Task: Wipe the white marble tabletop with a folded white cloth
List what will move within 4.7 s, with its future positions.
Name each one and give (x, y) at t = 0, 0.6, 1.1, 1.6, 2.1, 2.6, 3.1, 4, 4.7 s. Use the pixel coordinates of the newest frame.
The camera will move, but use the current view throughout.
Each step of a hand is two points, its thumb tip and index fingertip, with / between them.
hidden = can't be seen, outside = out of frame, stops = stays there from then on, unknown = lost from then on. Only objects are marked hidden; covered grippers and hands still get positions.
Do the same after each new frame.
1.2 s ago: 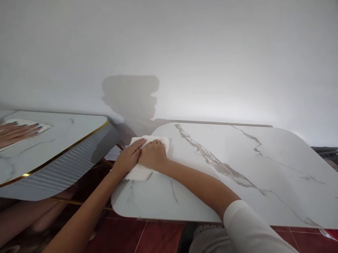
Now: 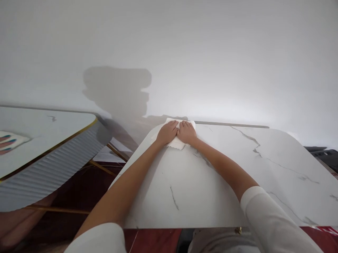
folded white cloth: (178, 134) (148, 183) (170, 181) (179, 139) (198, 130) (192, 147) (193, 197) (197, 133) (212, 136)
left hand: (176, 127)/(179, 123) (154, 169)/(160, 156) (172, 169)/(173, 157) (179, 131)/(182, 129) (199, 125)/(202, 122) (191, 139)/(194, 134) (192, 181)/(193, 166) (198, 128)/(199, 126) (213, 131)/(214, 130)
right hand: (178, 129)/(181, 123) (155, 172)/(161, 155) (174, 175)/(175, 158) (182, 133)/(180, 130) (202, 126)/(201, 122) (195, 142)/(197, 134) (196, 187)/(195, 168) (200, 129)/(197, 125) (216, 132)/(213, 126)

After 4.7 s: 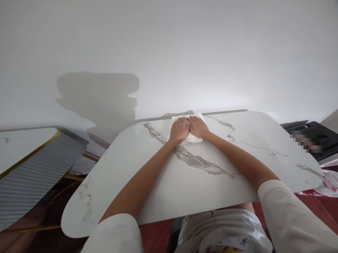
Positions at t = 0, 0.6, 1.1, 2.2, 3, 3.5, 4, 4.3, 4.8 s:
folded white cloth: (187, 129) (185, 169) (199, 173) (192, 122) (203, 132) (204, 160) (215, 158) (204, 133) (207, 121)
left hand: (186, 124)/(189, 122) (184, 160)/(186, 149) (199, 161)/(199, 148) (192, 117)/(194, 116) (203, 127)/(203, 121) (205, 154)/(204, 143) (216, 152)/(215, 141) (206, 128)/(208, 123) (209, 117)/(210, 115)
right hand: (190, 125)/(188, 119) (188, 163)/(185, 149) (204, 162)/(199, 149) (195, 117)/(191, 115) (205, 127)/(202, 121) (208, 153)/(204, 142) (218, 151)/(212, 140) (209, 127)/(205, 122) (210, 116)/(206, 113)

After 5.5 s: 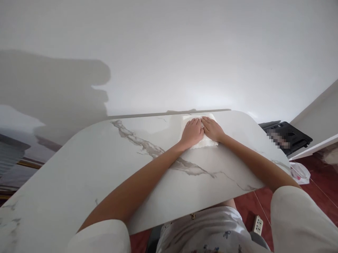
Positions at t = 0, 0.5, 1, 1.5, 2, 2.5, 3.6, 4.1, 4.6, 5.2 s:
folded white cloth: (201, 131) (198, 168) (213, 172) (204, 131) (200, 121) (205, 121) (226, 173) (223, 142) (207, 123) (211, 120)
left hand: (201, 128)/(202, 121) (200, 162)/(200, 148) (215, 166)/(214, 150) (204, 127)/(205, 123) (202, 117)/(202, 114) (207, 117)/(207, 114) (228, 168)/(224, 151) (225, 138)/(223, 130) (209, 119)/(210, 115) (213, 116)/(214, 111)
right hand: (203, 127)/(199, 120) (203, 160)/(198, 147) (218, 163)/(212, 149) (207, 125)/(202, 119) (203, 115)/(199, 111) (208, 116)/(204, 111) (229, 164)/(221, 150) (226, 135)/(219, 128) (211, 117)/(206, 112) (214, 113)/(210, 109)

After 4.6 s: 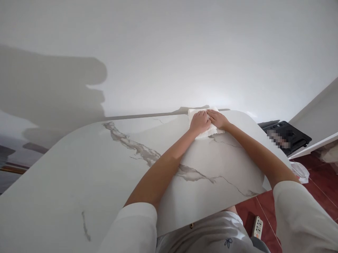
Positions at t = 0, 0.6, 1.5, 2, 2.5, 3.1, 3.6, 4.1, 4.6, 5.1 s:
folded white cloth: (205, 123) (210, 119) (223, 142) (237, 172) (237, 149) (214, 124) (218, 119) (228, 131) (240, 166) (250, 154)
left hand: (208, 119)/(208, 115) (212, 116)/(212, 111) (225, 139)/(223, 129) (239, 168)/(235, 150) (241, 146)/(237, 135) (217, 119)/(215, 114) (222, 116)/(219, 111) (231, 129)/(229, 120) (243, 159)/(239, 144) (257, 151)/(252, 138)
right hand: (209, 117)/(204, 112) (212, 113)/(208, 109) (225, 136)/(219, 128) (239, 164)/(230, 150) (240, 143)/(233, 133) (217, 118)/(212, 113) (220, 114)/(216, 110) (231, 126)/(226, 120) (243, 156)/(235, 143) (255, 148)/(246, 138)

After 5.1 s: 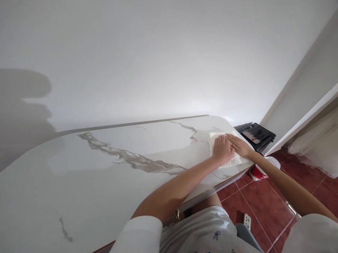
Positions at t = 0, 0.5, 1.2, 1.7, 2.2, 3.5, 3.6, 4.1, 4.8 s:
folded white cloth: (226, 150) (204, 131) (203, 124) (216, 140) (236, 154) (197, 123) (193, 124) (166, 134) (68, 156)
left hand: (230, 146)/(226, 137) (206, 127)/(204, 122) (208, 122)/(205, 117) (220, 137)/(216, 129) (241, 150)/(235, 140) (202, 121)/(201, 117) (197, 122)/(197, 118) (167, 130)/(167, 130) (62, 149)/(70, 143)
right hand: (229, 144)/(223, 137) (207, 125)/(203, 121) (207, 120)/(204, 117) (219, 134)/(215, 129) (240, 147)/(234, 139) (203, 119)/(201, 115) (199, 119)/(197, 116) (173, 127)/(171, 128) (69, 146)/(80, 145)

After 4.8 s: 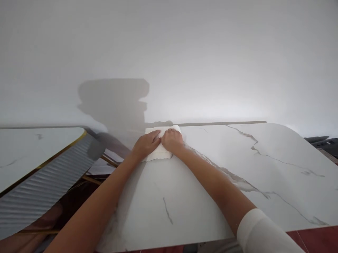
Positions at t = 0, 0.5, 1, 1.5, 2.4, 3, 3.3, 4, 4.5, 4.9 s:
folded white cloth: (161, 143) (157, 137) (146, 155) (118, 211) (160, 151) (162, 136) (172, 133) (172, 140) (154, 167) (143, 193)
left hand: (159, 137)/(161, 133) (155, 132)/(158, 125) (146, 152)/(151, 139) (121, 203)/(127, 180) (159, 145)/(163, 137) (160, 131)/(163, 127) (170, 129)/(173, 124) (169, 134)/(173, 128) (152, 161)/(158, 147) (145, 184)/(154, 164)
right hand: (162, 136)/(166, 135) (158, 129)/(160, 124) (147, 148)/(150, 138) (123, 197)/(126, 178) (163, 143)/(161, 139) (163, 129)/(161, 127) (173, 127)/(172, 124) (172, 134)/(176, 129) (155, 161)/(161, 149) (149, 186)/(156, 167)

